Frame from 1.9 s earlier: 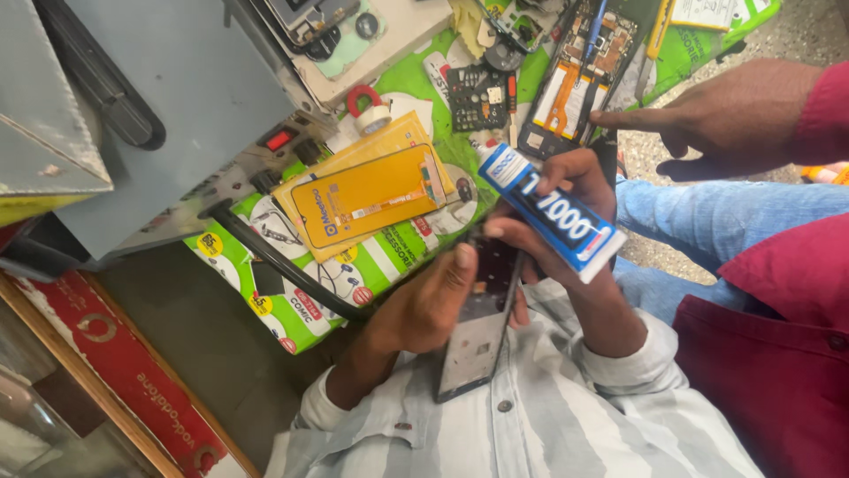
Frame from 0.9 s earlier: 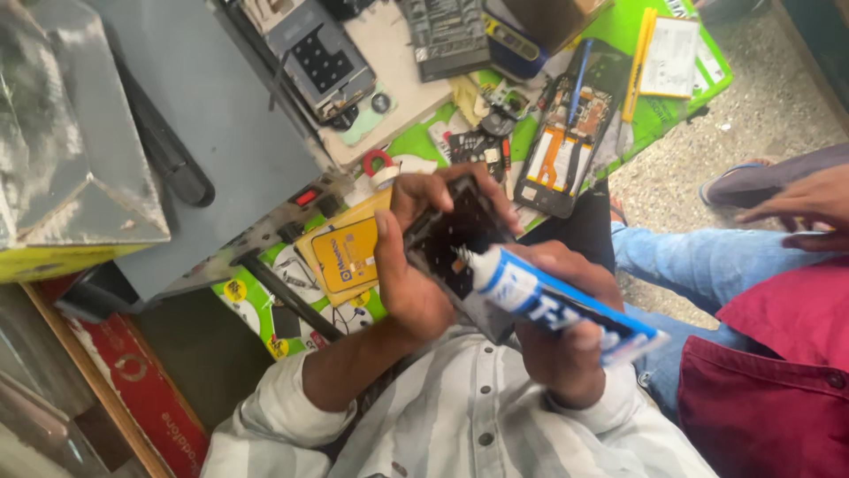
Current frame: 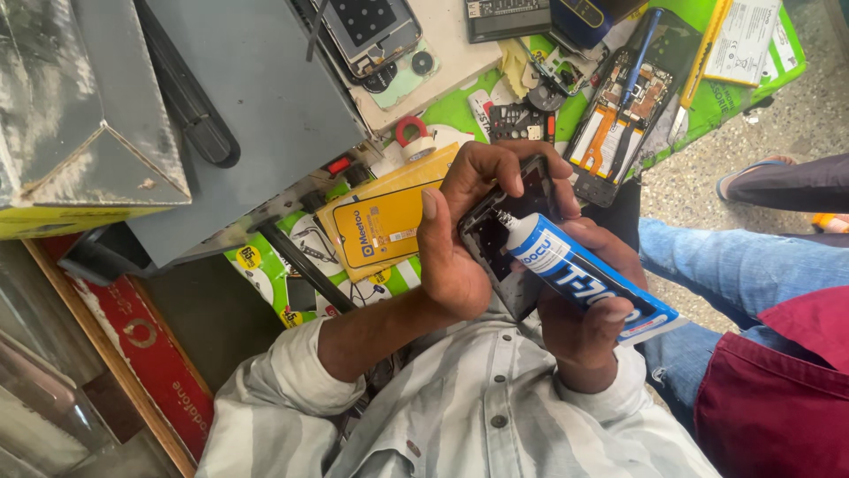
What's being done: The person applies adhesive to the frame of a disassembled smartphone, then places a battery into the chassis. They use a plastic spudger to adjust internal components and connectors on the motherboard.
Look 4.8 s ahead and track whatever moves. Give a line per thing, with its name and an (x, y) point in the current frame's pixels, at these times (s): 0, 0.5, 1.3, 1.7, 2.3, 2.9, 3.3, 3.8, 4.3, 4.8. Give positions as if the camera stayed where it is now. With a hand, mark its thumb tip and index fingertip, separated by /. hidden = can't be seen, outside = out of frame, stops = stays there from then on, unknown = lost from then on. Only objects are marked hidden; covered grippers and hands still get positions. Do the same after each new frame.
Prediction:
black and silver smartphone frame: (509, 250) (507, 248) (507, 249) (506, 252) (518, 231) (505, 315) (541, 338) (549, 335) (543, 336) (539, 337)
blue and white T-7000 glue tube: (581, 276) (582, 281) (583, 290) (576, 290) (570, 304) (668, 328) (625, 353) (637, 337) (621, 333) (631, 331)
left hand: (421, 192)/(511, 202) (428, 195)/(516, 207) (424, 193)/(518, 208) (427, 193)/(518, 209) (428, 195)/(519, 212) (497, 150)/(550, 224) (526, 192)/(583, 264) (531, 185)/(594, 266) (529, 187)/(588, 264) (537, 186)/(591, 261)
right hand: (624, 312)/(580, 233) (621, 320)/(573, 240) (615, 328)/(576, 249) (602, 330)/(566, 250) (597, 339)/(563, 256) (697, 378)/(682, 299) (617, 362)/(641, 317) (629, 343)/(645, 305) (615, 334)/(619, 297) (621, 331)/(618, 294)

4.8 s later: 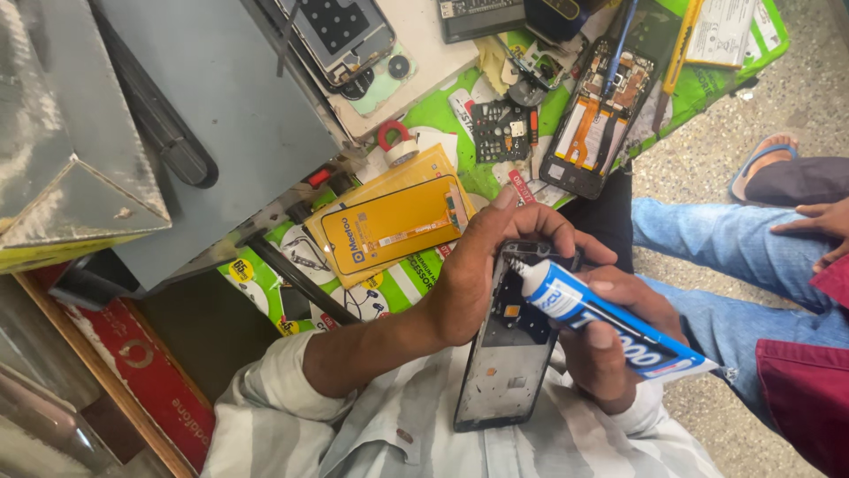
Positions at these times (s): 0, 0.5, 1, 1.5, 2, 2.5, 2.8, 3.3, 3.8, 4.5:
black and silver smartphone frame: (511, 336) (519, 344) (517, 332) (488, 278) (477, 283) stops
blue and white T-7000 glue tube: (608, 324) (721, 257) (668, 201) (594, 275) (601, 264) (601, 262) (602, 263) (602, 273) (615, 268) (610, 282)
left hand: (499, 185)/(560, 257) (534, 218)/(562, 260) (517, 200)/(577, 246) (499, 160)/(564, 181) (494, 162)/(565, 180) (492, 163)/(563, 185) (492, 160)/(566, 188) (503, 163)/(573, 191) (516, 162)/(587, 199) (522, 160)/(589, 198)
right hand: (597, 325)/(595, 287) (739, 251)/(738, 230) (666, 177)/(677, 169) (567, 278)/(608, 246) (576, 256)/(602, 215) (579, 253)/(592, 218) (582, 257)/(590, 218) (585, 268)/(594, 230) (596, 270)/(614, 229) (589, 276)/(599, 241)

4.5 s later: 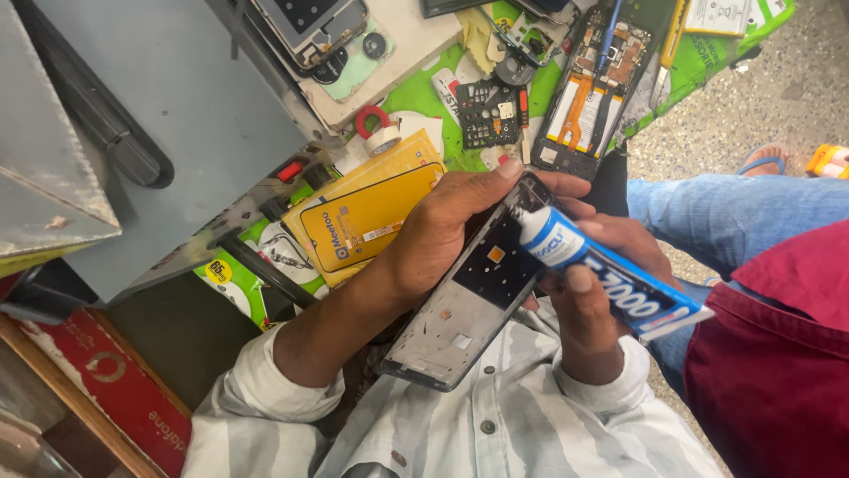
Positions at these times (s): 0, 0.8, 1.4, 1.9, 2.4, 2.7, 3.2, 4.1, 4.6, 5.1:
black and silver smartphone frame: (471, 283) (473, 283) (471, 282) (469, 282) (473, 282) (471, 281) (471, 276) (465, 268) stops
blue and white T-7000 glue tube: (605, 275) (607, 278) (593, 290) (582, 295) (583, 295) (580, 306) (582, 297) (559, 326) (554, 311) (555, 308)
left hand: (507, 150)/(580, 188) (515, 150)/(585, 193) (513, 152)/(579, 192) (510, 157)/(575, 189) (507, 160)/(569, 191) (508, 154)/(572, 189) (505, 152)/(562, 185) (489, 151)/(538, 178) (497, 147)/(542, 173) (494, 146)/(537, 171)
right hand: (583, 270)/(593, 231) (582, 273)/(598, 238) (565, 286)/(579, 249) (559, 288)/(575, 250) (552, 290)/(568, 252) (552, 299)/(579, 255) (551, 287)/(581, 247) (526, 312)/(549, 270) (523, 297)/(543, 257) (523, 297)/(545, 255)

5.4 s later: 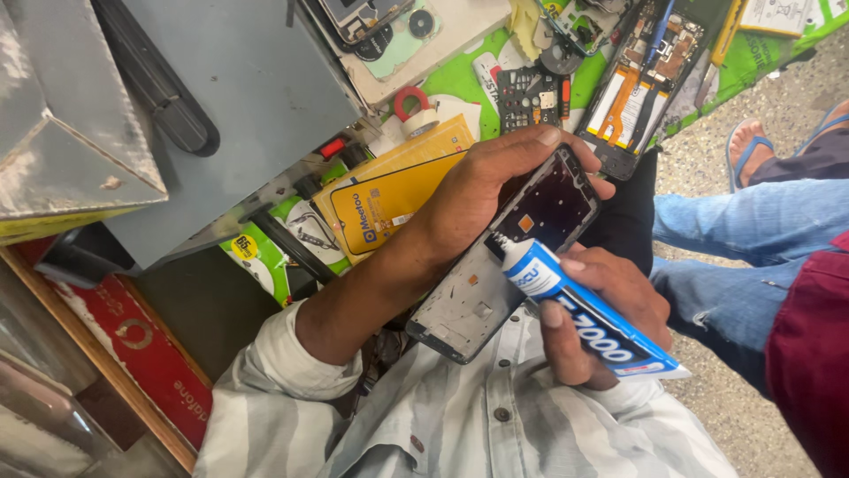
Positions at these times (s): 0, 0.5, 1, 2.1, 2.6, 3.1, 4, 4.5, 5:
blue and white T-7000 glue tube: (584, 312) (581, 318) (588, 306) (575, 322) (567, 320) (562, 326) (563, 325) (557, 339) (556, 337)
left hand: (544, 132)/(586, 165) (545, 133)/(587, 162) (540, 129)/(585, 157) (541, 128)/(584, 160) (534, 125)/(577, 154) (531, 122)/(575, 151) (538, 119)/(581, 147) (544, 122)/(591, 151) (542, 121)/(587, 150)
right hand: (554, 301)/(577, 259) (548, 302)/(570, 260) (557, 293)/(578, 250) (538, 311)/(559, 271) (530, 309)/(549, 273) (529, 315)/(542, 277) (527, 314)/(543, 275) (528, 325)/(546, 287) (527, 324)/(545, 286)

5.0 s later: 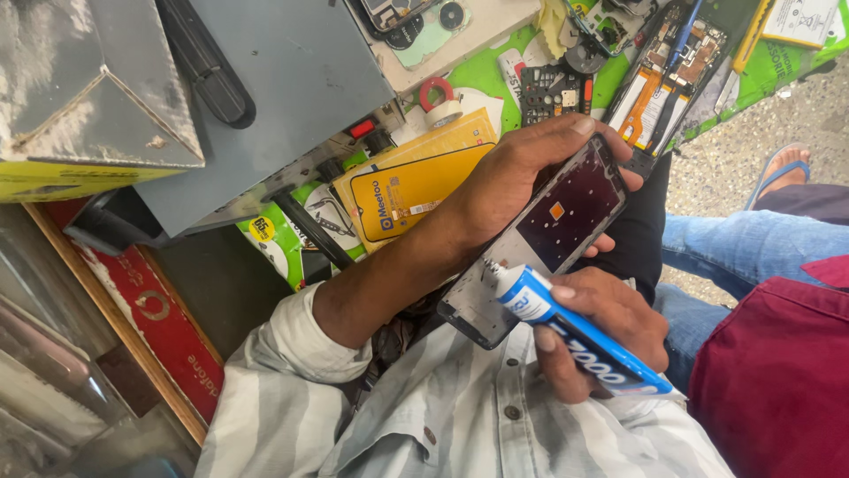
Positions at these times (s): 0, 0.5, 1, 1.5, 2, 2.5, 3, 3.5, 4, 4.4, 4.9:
black and silver smartphone frame: (533, 242) (533, 243) (532, 238) (533, 237) (532, 237) (532, 235) (533, 232) (532, 228) stops
blue and white T-7000 glue tube: (578, 335) (570, 344) (575, 343) (568, 349) (564, 356) (562, 352) (557, 352) (547, 361) stops
left hand: (579, 120)/(620, 152) (579, 121)/(620, 151) (573, 115)/(617, 143) (570, 114)/(614, 141) (570, 112)/(613, 140) (569, 112)/(610, 138) (572, 109)/(614, 135) (570, 106)/(614, 132) stops
right hand: (549, 320)/(571, 284) (541, 327)/(560, 292) (543, 325)/(562, 291) (538, 331)/(555, 297) (531, 337)/(548, 307) (531, 335)/(546, 304) (527, 332)/(541, 305) (519, 343)/(531, 314) (522, 340)/(535, 309) (521, 347)/(529, 316) (517, 356)/(526, 319)

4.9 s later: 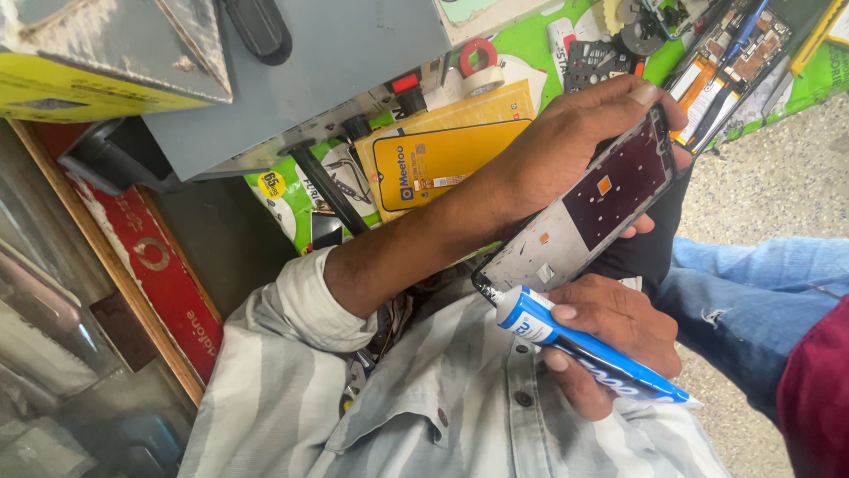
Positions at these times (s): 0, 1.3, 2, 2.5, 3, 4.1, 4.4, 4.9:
black and silver smartphone frame: (576, 212) (569, 211) (570, 206) (568, 204) (569, 204) (659, 223) (675, 225) (651, 228)
blue and white T-7000 glue tube: (586, 352) (602, 348) (613, 354) (619, 356) (627, 361) (786, 295) (734, 296) (718, 286)
left hand: (643, 85)/(682, 123) (634, 83)/(669, 119) (639, 76)/(676, 113) (639, 80)/(675, 114) (639, 82)/(673, 112) (608, 109)/(668, 123) (593, 138)/(660, 130) (562, 112)/(637, 150)
right hand: (549, 348)/(565, 310) (560, 348)/(571, 309) (570, 349)/(578, 312) (574, 355)/(584, 319) (581, 363)/(591, 327) (774, 290)/(836, 263) (694, 266)/(772, 253) (678, 258)/(746, 244)

